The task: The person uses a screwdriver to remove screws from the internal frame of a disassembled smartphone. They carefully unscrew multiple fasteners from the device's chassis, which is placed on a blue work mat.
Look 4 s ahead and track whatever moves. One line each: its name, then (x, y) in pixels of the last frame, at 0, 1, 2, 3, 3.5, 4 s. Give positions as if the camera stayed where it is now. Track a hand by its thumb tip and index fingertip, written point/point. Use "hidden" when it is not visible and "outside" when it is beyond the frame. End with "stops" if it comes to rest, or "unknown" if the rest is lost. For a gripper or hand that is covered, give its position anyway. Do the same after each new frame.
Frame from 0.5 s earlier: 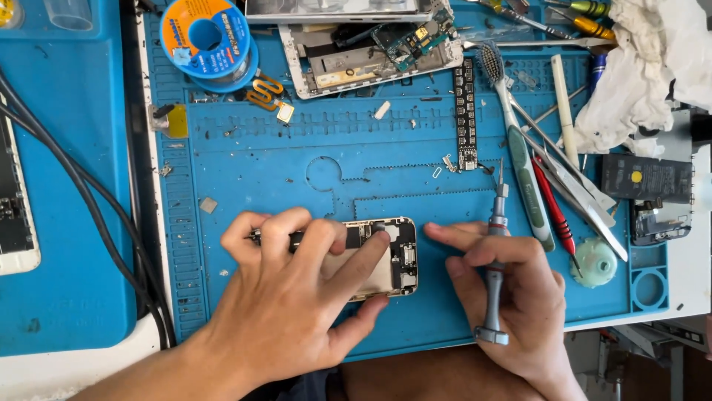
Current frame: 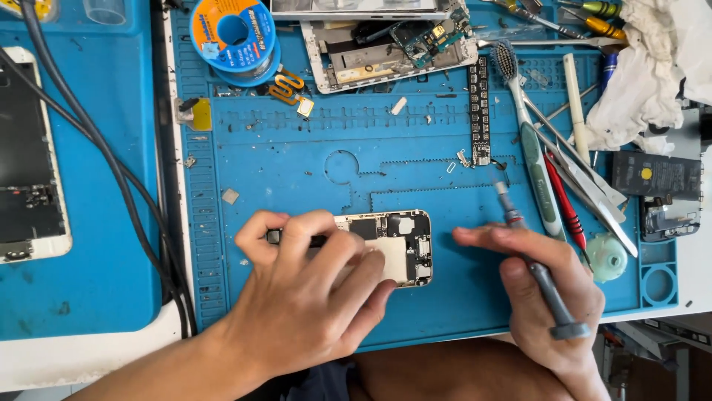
opened smartphone chassis: (350, 252) (347, 255) (312, 245) (328, 247) stops
gray precision screwdriver: (536, 265) (543, 253) (462, 343) (501, 324) stops
left hand: (388, 271)/(366, 267) (333, 293)/(328, 213) (296, 268)/(293, 218) (382, 323)/(373, 318) (376, 311)/(371, 313) (374, 304)/(368, 310)
right hand: (513, 263)/(498, 238) (514, 240)/(516, 218) (438, 352)/(452, 338) (489, 335)/(500, 318) (490, 329)/(496, 309) (486, 330)/(494, 310)

